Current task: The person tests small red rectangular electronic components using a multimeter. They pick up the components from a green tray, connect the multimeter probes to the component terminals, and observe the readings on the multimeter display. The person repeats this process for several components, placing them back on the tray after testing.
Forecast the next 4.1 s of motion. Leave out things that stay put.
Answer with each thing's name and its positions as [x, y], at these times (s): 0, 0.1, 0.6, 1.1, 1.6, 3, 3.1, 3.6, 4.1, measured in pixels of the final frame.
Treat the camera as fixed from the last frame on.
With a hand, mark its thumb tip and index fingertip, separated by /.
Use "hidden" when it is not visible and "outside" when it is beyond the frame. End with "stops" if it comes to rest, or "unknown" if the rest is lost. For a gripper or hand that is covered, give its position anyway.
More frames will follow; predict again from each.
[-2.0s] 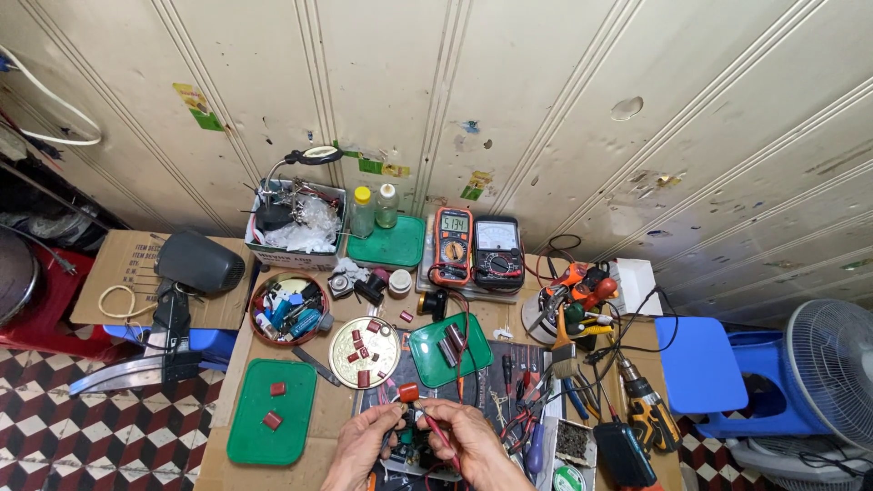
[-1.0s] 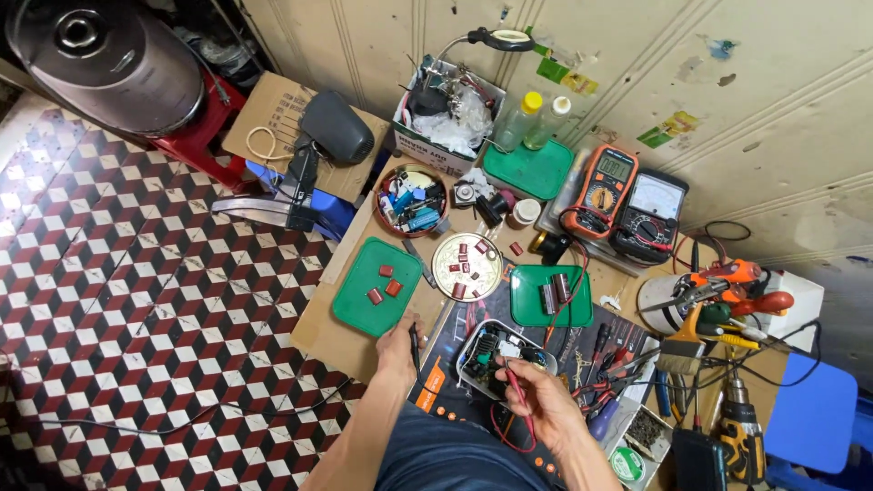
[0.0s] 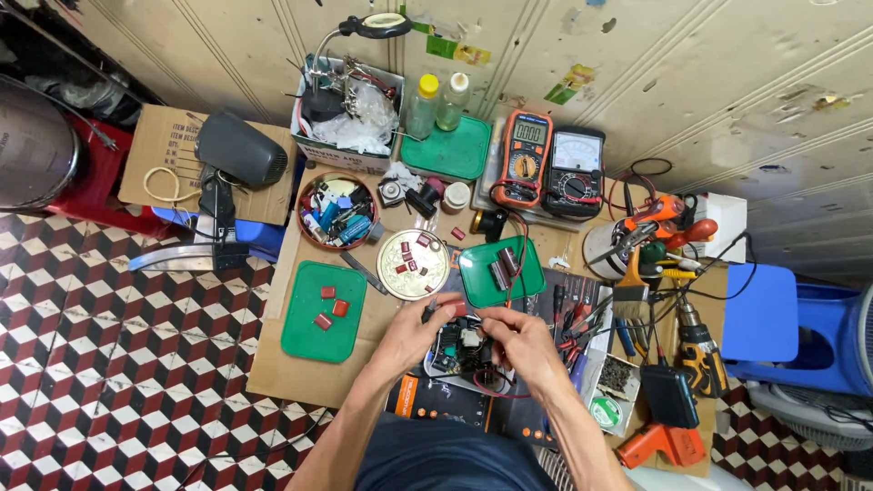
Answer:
red multimeter probe: [496, 352] [497, 356] [500, 371] [497, 369] [507, 368] [512, 358] [512, 358] [512, 356] [510, 347]
black multimeter probe: [428, 315] [431, 319] [437, 331] [428, 338] [435, 355] [444, 353] [444, 353] [445, 351] [447, 343]
large dark red film capacitor: [457, 310] [461, 313] [470, 329] [465, 323] [473, 321] stops
left hand: [452, 309]/[456, 298] [456, 312]/[461, 299] [468, 328]/[473, 312] [439, 309]/[452, 302] [442, 328]/[458, 331] [464, 340]/[469, 342] [465, 340]/[468, 343] [465, 343]/[468, 345] [463, 335]/[467, 338]
right hand: [489, 322]/[480, 312] [487, 325]/[476, 316] [488, 349]/[474, 343] [487, 348]/[474, 340] [496, 345]/[482, 338] [505, 347]/[489, 343] stops

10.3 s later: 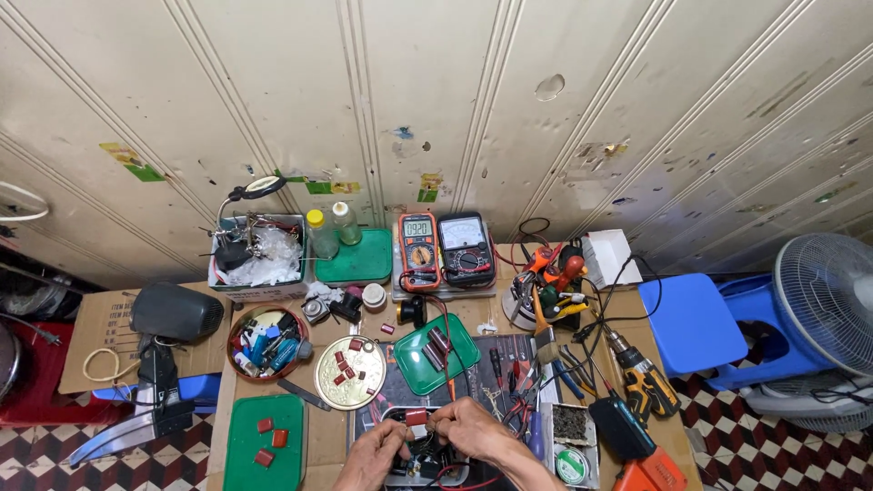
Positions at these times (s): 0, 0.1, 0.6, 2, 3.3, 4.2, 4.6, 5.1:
red multimeter probe: [452, 428] [453, 428] [457, 426] [455, 434] outside outside [452, 471] [443, 437]
black multimeter probe: [390, 439] [391, 438] [395, 437] [391, 442] [268, 482] [369, 479] [439, 455] [426, 430]
large dark red film capacitor: [416, 417] [417, 417] [421, 415] [415, 418] [290, 445] [232, 445] stops
left hand: [401, 433]/[410, 439] [402, 431]/[411, 437] [406, 431]/[415, 437] [402, 431]/[411, 438] [292, 458]/[299, 440] [342, 408]/[347, 400] [343, 393]/[335, 381] [334, 391]/[328, 379]
right hand: [436, 424]/[429, 429] [438, 422]/[431, 427] [441, 421]/[434, 426] [441, 428]/[429, 431] [374, 476]/[368, 483] outside/[376, 486] [443, 472]/[438, 467] [430, 441]/[424, 440]

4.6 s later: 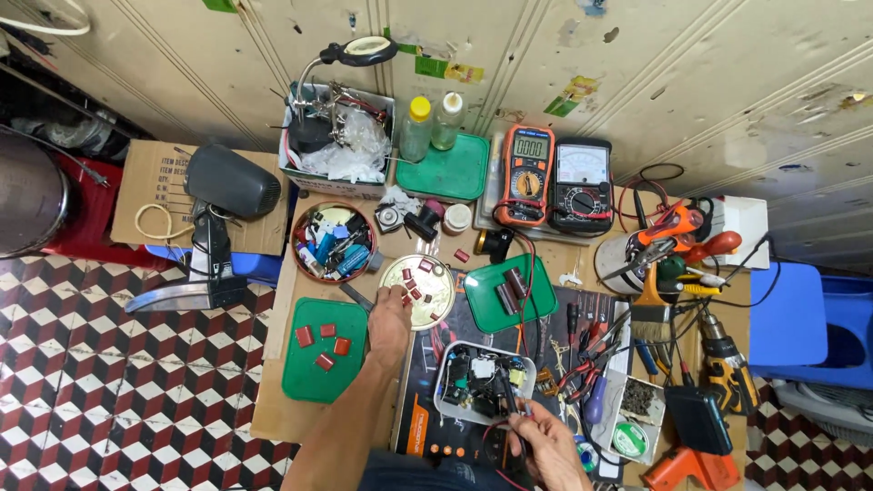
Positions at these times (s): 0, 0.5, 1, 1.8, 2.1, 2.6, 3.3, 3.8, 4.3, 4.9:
red multimeter probe: [522, 416] [520, 383] [506, 397] [505, 412] [491, 419] [482, 420] [442, 436] [442, 435] [465, 429] [467, 441]
black multimeter probe: [510, 397] [502, 371] [490, 384] [499, 392] [485, 398] [478, 396] [435, 418] [434, 416] [431, 413] [440, 421]
small red film capacitor: [405, 300] [393, 290] [410, 295] [459, 390] [456, 391] [446, 383] [435, 362] [436, 363] [437, 374] [448, 383]
left hand: [409, 306]/[402, 292] [401, 303]/[396, 289] [419, 304]/[417, 293] [451, 401]/[465, 376] [446, 397]/[464, 378] [432, 387]/[442, 377] [425, 376]/[430, 363] [435, 387]/[433, 360] [437, 394]/[435, 365] [448, 395]/[448, 373]
right hand: [514, 417]/[506, 406] [506, 384]/[497, 379] [490, 403]/[482, 395] [475, 401]/[473, 397] [463, 407]/[461, 405] [457, 408]/[453, 404] [428, 437]/[423, 417] [425, 434]/[417, 425] [471, 410]/[460, 387] [464, 408]/[459, 389]

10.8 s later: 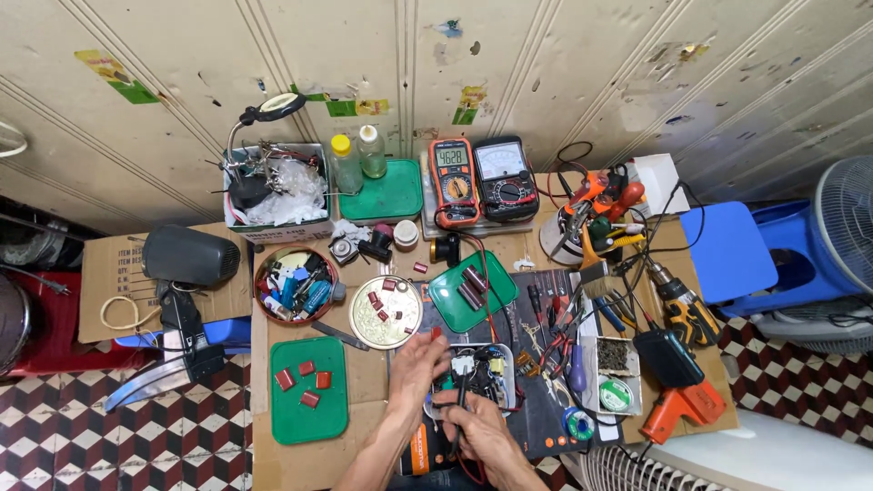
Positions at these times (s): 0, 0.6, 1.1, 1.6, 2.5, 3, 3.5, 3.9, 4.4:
red multimeter probe: [462, 405] [508, 414] [501, 394] [494, 402] [498, 410] [475, 383] [452, 359] [433, 327] [447, 385]
black multimeter probe: [461, 390] [509, 398] [503, 379] [485, 387] [486, 396] [466, 367] [449, 342] [428, 315] [439, 369]
small red film capacitor: [436, 333] hidden hidden [442, 295] stops
small red film capacitor: [420, 267] [424, 264] [444, 289] [454, 283] stops
small dark red film capacitor: [382, 315] [382, 315] [382, 315] [382, 315] [382, 320] [429, 371] [376, 310] [394, 316] [425, 327]
left hand: [440, 339]/[437, 337] [424, 274]/[419, 267] [438, 293]/[439, 283] [381, 331]/[381, 328] [401, 325]/[389, 317] [430, 392]/[425, 367] [378, 328]/[380, 314] [385, 315]/[380, 307] [415, 332]/[424, 322]
right hand: [447, 410]/[438, 401] [496, 409]/[484, 407] [490, 390]/[479, 392] [477, 403]/[471, 399] [470, 406]/[464, 409] [446, 381]/[443, 380] [429, 348]/[431, 361] [414, 327]/[416, 335] [436, 382]/[429, 390]

